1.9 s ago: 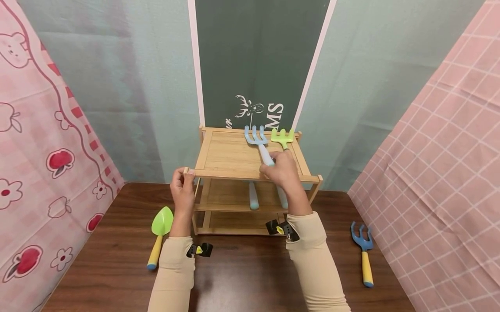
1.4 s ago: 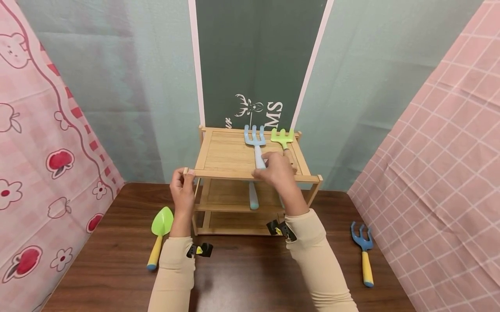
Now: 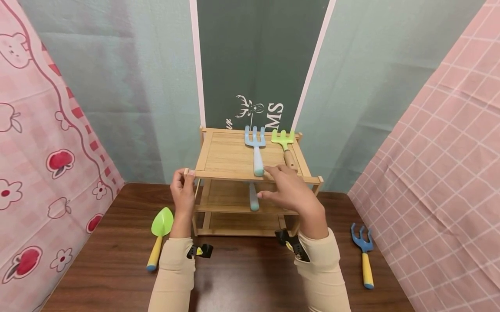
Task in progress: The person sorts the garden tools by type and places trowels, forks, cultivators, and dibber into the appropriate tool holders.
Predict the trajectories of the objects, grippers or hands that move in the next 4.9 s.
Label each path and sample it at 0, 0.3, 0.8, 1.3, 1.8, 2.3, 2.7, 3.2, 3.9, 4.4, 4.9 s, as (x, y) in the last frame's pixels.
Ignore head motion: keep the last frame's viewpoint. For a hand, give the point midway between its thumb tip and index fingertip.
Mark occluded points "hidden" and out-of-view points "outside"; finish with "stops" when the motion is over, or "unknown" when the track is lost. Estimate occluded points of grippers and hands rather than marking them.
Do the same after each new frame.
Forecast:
right hand: (265, 182) (274, 185) (291, 195) (300, 207) (304, 219) (315, 227) (324, 236) (338, 244) (354, 253) (366, 257) (381, 265)

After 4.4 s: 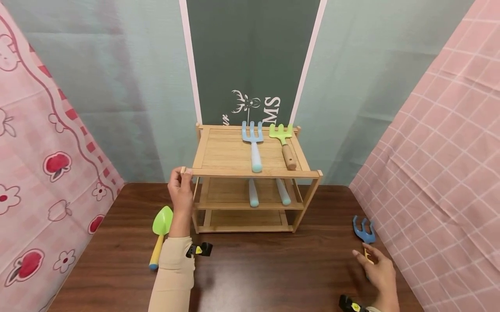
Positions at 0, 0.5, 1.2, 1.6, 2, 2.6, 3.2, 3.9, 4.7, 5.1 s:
blue cultivator with yellow handle: (366, 248) (366, 248) (366, 248) (366, 248) (367, 249) (368, 248) (365, 246) (351, 237) (345, 233) (343, 236)
right hand: (368, 250) (384, 257) (379, 271) (375, 270) (376, 270) (383, 264) (378, 264) (365, 260) (361, 258) (363, 263)

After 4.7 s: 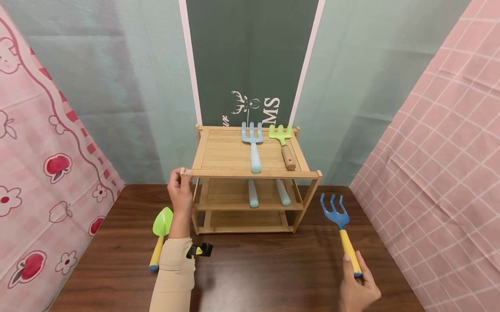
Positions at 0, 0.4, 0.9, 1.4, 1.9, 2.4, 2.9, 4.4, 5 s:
blue cultivator with yellow handle: (344, 232) (343, 235) (338, 242) (324, 243) (317, 239) (306, 229) (297, 223) (276, 222) (265, 201)
right hand: (361, 259) (363, 263) (362, 271) (347, 273) (340, 268) (328, 256) (319, 248) (301, 249) (290, 226)

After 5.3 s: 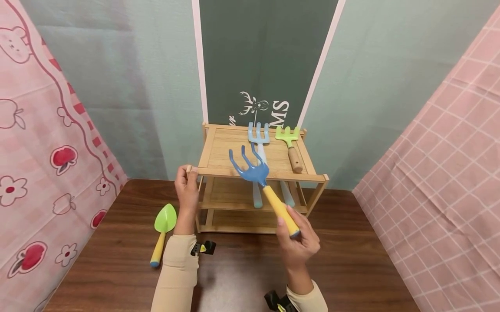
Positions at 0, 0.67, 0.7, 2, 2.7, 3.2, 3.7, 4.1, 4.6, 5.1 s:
blue cultivator with yellow handle: (267, 190) (249, 169) (249, 169) (238, 142) (233, 143) (228, 145) stops
right hand: (291, 215) (267, 187) (266, 186) (249, 144) (239, 149) (226, 160) (223, 166) (223, 167) (233, 172) (252, 182)

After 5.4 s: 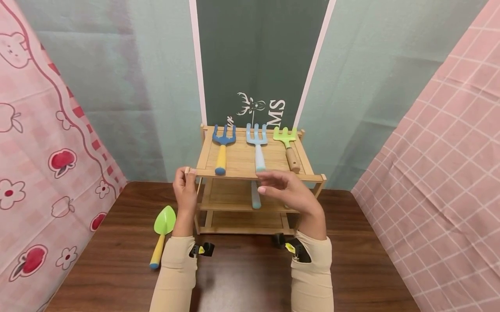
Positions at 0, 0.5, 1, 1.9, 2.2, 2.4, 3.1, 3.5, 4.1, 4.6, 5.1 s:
left hand: (196, 173) (196, 172) (196, 172) (196, 173) (197, 173) (197, 173) (194, 177) (193, 187) (188, 211) (180, 225) (173, 239)
right hand: (264, 184) (293, 187) (325, 182) (325, 172) stops

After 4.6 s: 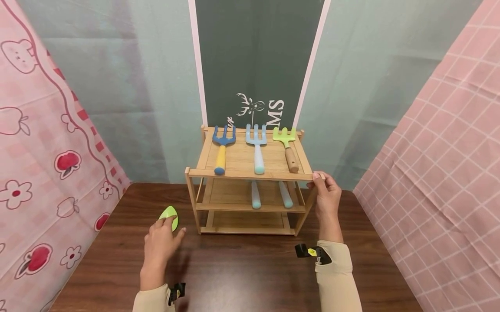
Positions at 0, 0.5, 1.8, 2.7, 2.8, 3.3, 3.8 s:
green trowel with yellow handle: (168, 218) (168, 218) (163, 237) (157, 247) (157, 247) (158, 244) (154, 247)
left hand: (181, 225) (174, 238) (162, 257) (152, 262) (152, 263) (156, 264) (161, 267)

